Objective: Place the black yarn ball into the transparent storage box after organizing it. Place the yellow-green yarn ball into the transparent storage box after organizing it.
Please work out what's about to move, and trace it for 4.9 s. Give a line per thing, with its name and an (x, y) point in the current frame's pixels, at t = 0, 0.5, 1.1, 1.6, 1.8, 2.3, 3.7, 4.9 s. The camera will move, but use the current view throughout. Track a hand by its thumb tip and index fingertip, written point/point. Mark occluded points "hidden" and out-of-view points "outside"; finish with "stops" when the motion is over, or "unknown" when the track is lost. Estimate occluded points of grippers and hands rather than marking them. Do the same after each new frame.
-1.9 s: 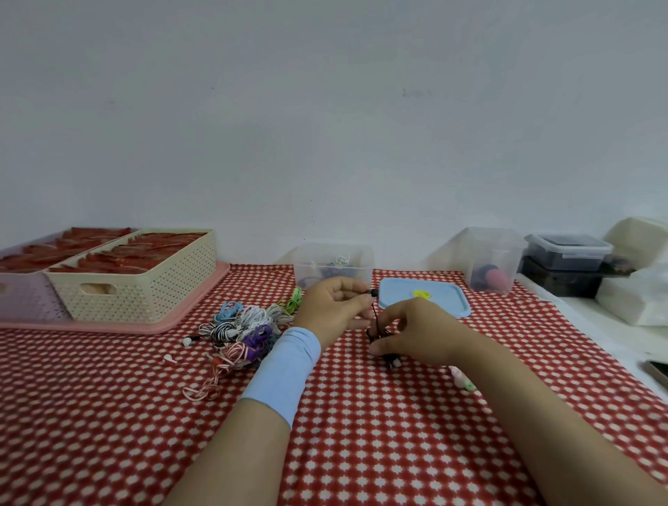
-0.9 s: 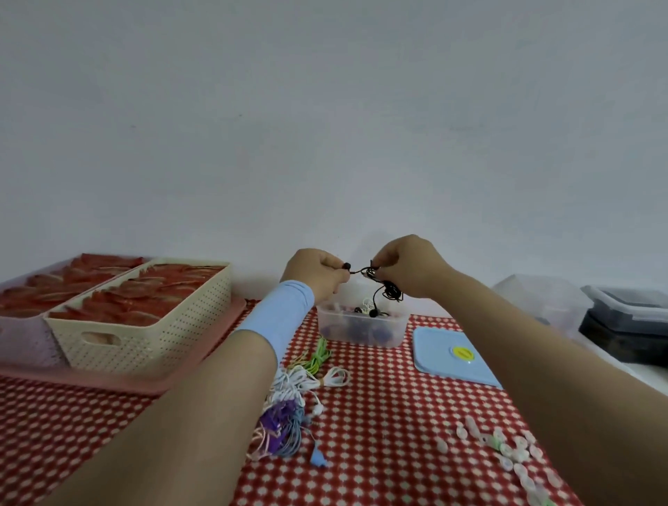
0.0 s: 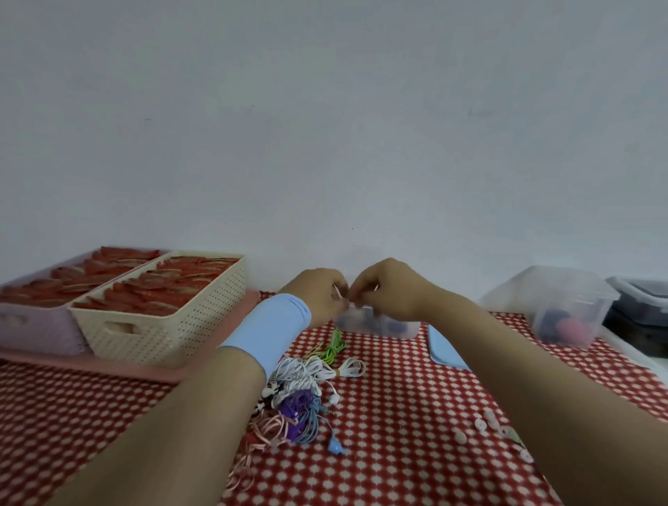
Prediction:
yellow-green coiled earphones: (332, 348) (337, 357) (370, 311) (414, 317) (428, 353) (438, 389) (447, 396) (459, 397)
green silicone ear tip: (513, 433) (513, 433) (513, 433) (513, 433) (513, 433) (522, 438) (458, 374) (467, 390)
left hand: (342, 300)/(349, 295) (326, 359)/(317, 332) (368, 322)/(365, 314) (422, 338)/(426, 328) (432, 374)/(428, 363) (433, 363)/(442, 365) (444, 372)/(452, 368) (456, 388)/(466, 388)
right hand: (365, 298)/(349, 302) (337, 353)/(331, 345) (380, 316)/(373, 315) (431, 319)/(424, 323) (442, 355)/(440, 356) (502, 432)/(504, 423) (468, 380)/(459, 375) (474, 402)/(461, 402)

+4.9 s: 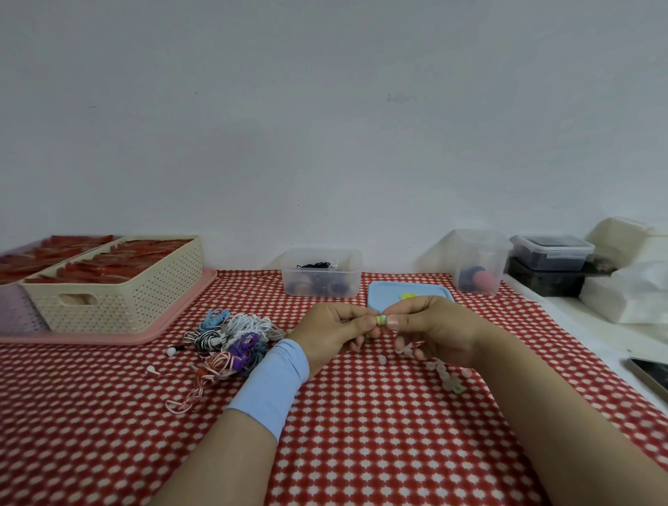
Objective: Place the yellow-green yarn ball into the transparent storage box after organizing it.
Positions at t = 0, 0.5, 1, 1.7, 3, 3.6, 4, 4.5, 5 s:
yellow-green coiled earphones: (377, 326) (379, 328) (371, 335) (374, 339) (368, 341) (352, 343) (352, 343) (352, 343) (382, 357)
white coiled earphones with yellow band: (277, 334) (277, 334) (277, 334) (277, 334) (277, 334) (277, 334) (279, 324) (289, 299) (282, 337)
green silicone ear tip: (383, 319) (385, 323) (380, 320) (383, 319) (377, 314) (381, 382) stops
left hand: (374, 318)/(382, 318) (375, 324)/(384, 323) (372, 320)/(381, 322) (376, 318)/(383, 322) (372, 314)/(377, 313) (316, 315)/(327, 311) (293, 320)/(305, 305) (324, 302)/(329, 287) (397, 324)/(409, 330)
right hand: (384, 324)/(375, 326) (384, 329)/(375, 330) (383, 323)/(374, 324) (385, 319)/(377, 321) (382, 310)/(375, 310) (353, 329)/(346, 322) (305, 329)/(328, 335) (326, 307)/(326, 308) (451, 355)/(445, 348)

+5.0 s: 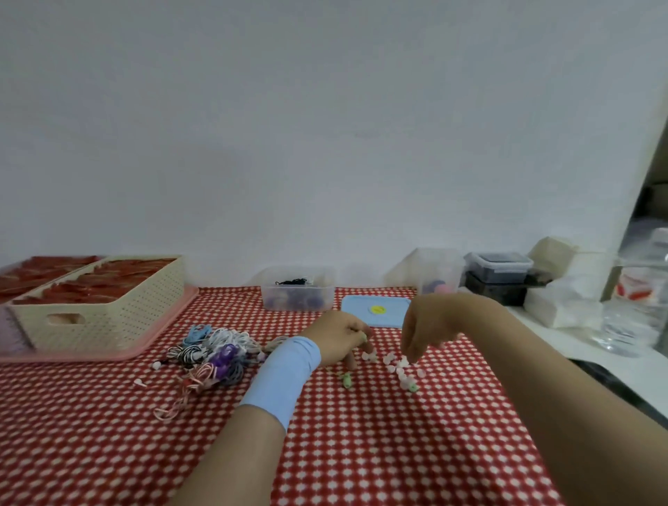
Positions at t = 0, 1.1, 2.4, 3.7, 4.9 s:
yellow-green coiled earphones: (349, 363) (334, 350) (336, 349) (330, 350) (329, 351)
green silicone ear tip: (412, 388) (337, 313) (341, 319) (331, 318) (329, 312)
left hand: (361, 334)/(372, 338) (329, 317)/(337, 310) (332, 322)/(343, 319) (324, 321)/(328, 315) (322, 321)/(325, 316)
right hand: (406, 359)/(402, 353) (343, 313)/(341, 311) (343, 323)/(332, 323) (334, 316)/(331, 315) (338, 309)/(327, 313)

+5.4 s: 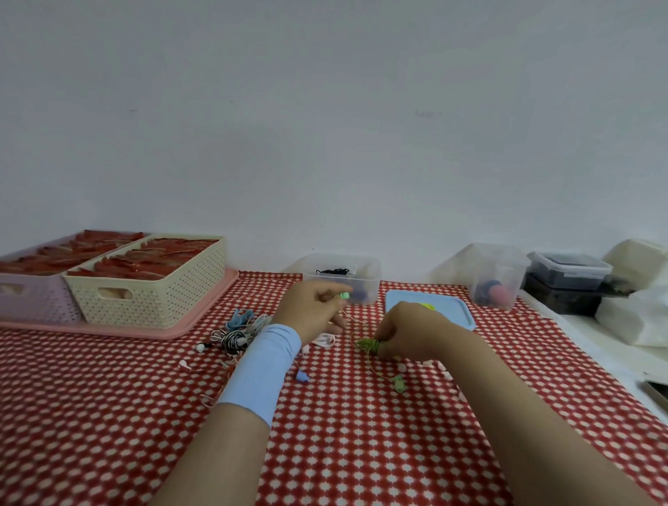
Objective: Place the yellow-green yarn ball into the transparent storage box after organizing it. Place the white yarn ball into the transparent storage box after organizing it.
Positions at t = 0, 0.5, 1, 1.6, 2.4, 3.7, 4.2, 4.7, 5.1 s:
yellow-green coiled earphones: (368, 345) (356, 227) (339, 251) (333, 260) (325, 271) stops
white coiled earphones: hidden (281, 334) (281, 334) (281, 334) hidden (321, 291) (339, 259) (376, 340) (372, 355)
left hand: (342, 301)/(351, 286) (328, 219)/(328, 213) (330, 264)/(328, 254) (302, 272)/(308, 272) (388, 328)/(393, 325) (305, 305)/(305, 294) (317, 291)/(306, 268) (376, 341)/(372, 338) (378, 340)/(389, 338)
right hand: (373, 347)/(371, 343) (364, 234)/(361, 231) (344, 255)/(343, 250) (324, 270)/(311, 273) (408, 322)/(395, 316) (329, 292)/(319, 290) (342, 258)/(331, 249) (385, 315)/(394, 298) (406, 361)/(399, 356)

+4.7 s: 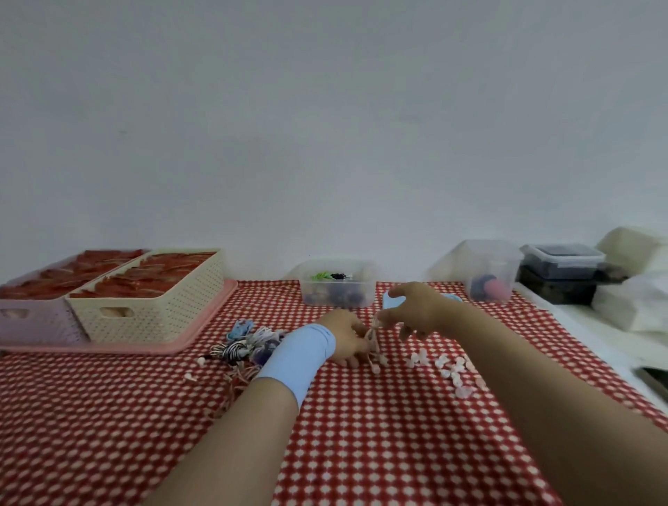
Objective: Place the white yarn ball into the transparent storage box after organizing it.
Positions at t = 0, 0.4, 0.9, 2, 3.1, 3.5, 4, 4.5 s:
white coiled earphones: (373, 340) (368, 355) (366, 358) (369, 351) (370, 365) (375, 368) (373, 356) (372, 359)
white silicone ear tip: hidden hidden hidden hidden (414, 359) (404, 341) (392, 318) (385, 315)
left hand: (372, 341)/(368, 339) (374, 341)/(384, 338) (372, 347)/(381, 344) (378, 325)/(385, 327) (380, 335)/(379, 334) (381, 373)/(382, 361) (375, 317)/(386, 327) (381, 322)/(386, 311)
right hand: (379, 316)/(387, 298) (402, 360)/(394, 355) (387, 333)/(385, 330) (389, 325)/(385, 332) (398, 334)/(393, 330) (410, 358)/(406, 355) (395, 312)/(392, 316) (389, 313)/(378, 315)

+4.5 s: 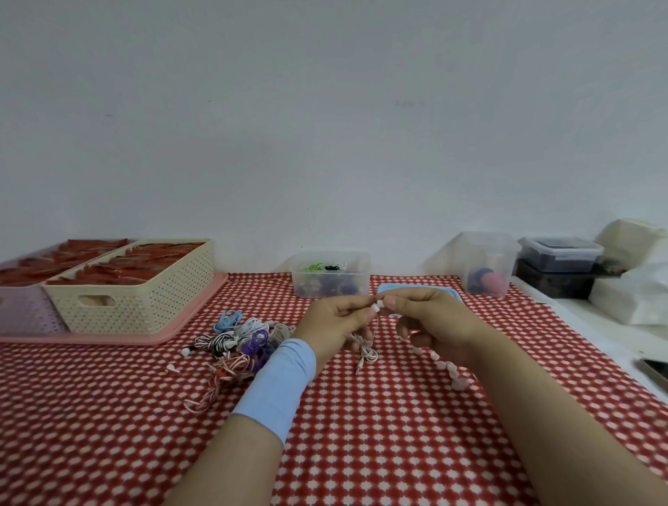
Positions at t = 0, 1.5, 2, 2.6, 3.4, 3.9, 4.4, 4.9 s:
white coiled earphones: (366, 351) (373, 358) (376, 364) (375, 364) (373, 363) (373, 368) (374, 363) (338, 241)
white silicone ear tip: (380, 304) (384, 308) (383, 313) (379, 310) (379, 307) (377, 316) (345, 310) hidden
left hand: (376, 311)/(381, 300) (377, 312)/(381, 308) (378, 314)/(383, 311) (374, 312)/(380, 312) (374, 310)/(378, 308) (370, 315)/(376, 313) (344, 308)/(346, 305) (323, 237)/(323, 239)
right hand: (384, 302)/(373, 304) (384, 308)/(374, 316) (382, 313)/(372, 318) (380, 315)/(375, 306) (383, 298)/(373, 300) (377, 310)/(369, 312) (355, 346)/(365, 348) (334, 231)/(342, 234)

